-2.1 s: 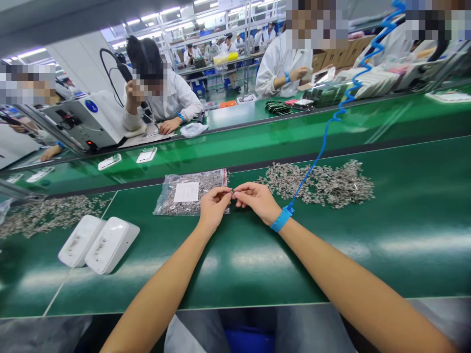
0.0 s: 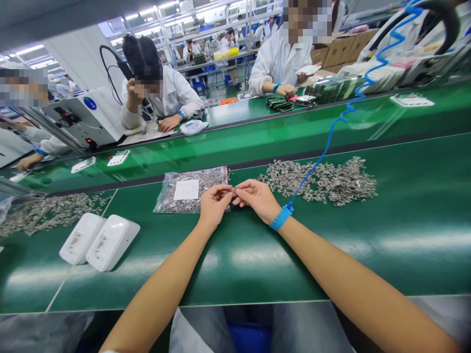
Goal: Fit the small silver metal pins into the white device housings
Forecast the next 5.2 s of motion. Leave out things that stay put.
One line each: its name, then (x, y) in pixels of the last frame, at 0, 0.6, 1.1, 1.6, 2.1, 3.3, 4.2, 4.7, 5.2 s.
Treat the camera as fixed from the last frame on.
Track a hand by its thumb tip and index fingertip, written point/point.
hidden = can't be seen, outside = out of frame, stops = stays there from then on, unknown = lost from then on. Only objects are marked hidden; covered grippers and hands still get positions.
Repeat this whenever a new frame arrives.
small silver metal pins: (233, 190) (232, 191) (230, 195) (228, 198) (232, 192) (231, 194) hidden hidden hidden
left hand: (235, 193)/(231, 188) (234, 191)/(227, 189) (226, 190)/(217, 188) (222, 195)/(220, 196) (228, 194)/(227, 189) (227, 196)/(233, 194) (227, 197)/(231, 193) (235, 199)/(235, 194) (236, 198)/(240, 198)
right hand: (234, 191)/(237, 190) (233, 193)/(236, 191) (232, 195)/(234, 189) (230, 201)/(229, 197) (233, 195)/(233, 196) (232, 195)/(228, 198) (234, 203)/(234, 202) unknown

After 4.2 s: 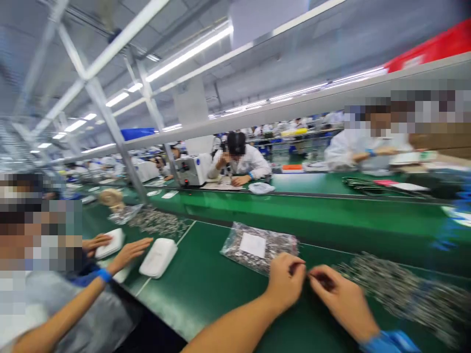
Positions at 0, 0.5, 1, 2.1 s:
left hand: (303, 268)/(308, 265) (311, 276)/(311, 269) (316, 274)/(320, 277) (313, 269)/(316, 271)

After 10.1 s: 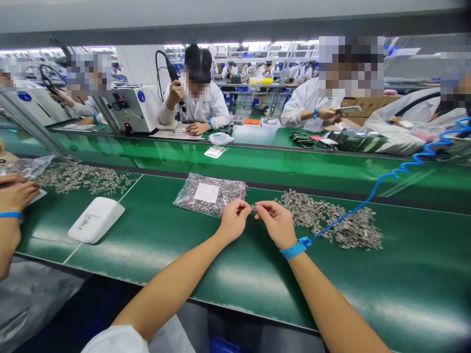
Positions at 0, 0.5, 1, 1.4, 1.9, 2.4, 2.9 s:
small silver metal pins: (253, 209) (253, 208) (253, 209) (254, 210) (257, 218) stops
left hand: (250, 208)/(249, 211) (249, 208)/(251, 213) (248, 208)/(250, 212) (249, 209)/(250, 214) (252, 217)/(254, 217) (250, 221)/(254, 219) (248, 217)/(252, 217)
right hand: (256, 207)/(255, 206) (254, 209)/(255, 207) (256, 209)/(257, 208) (257, 209)/(258, 208) (261, 218)/(261, 215) stops

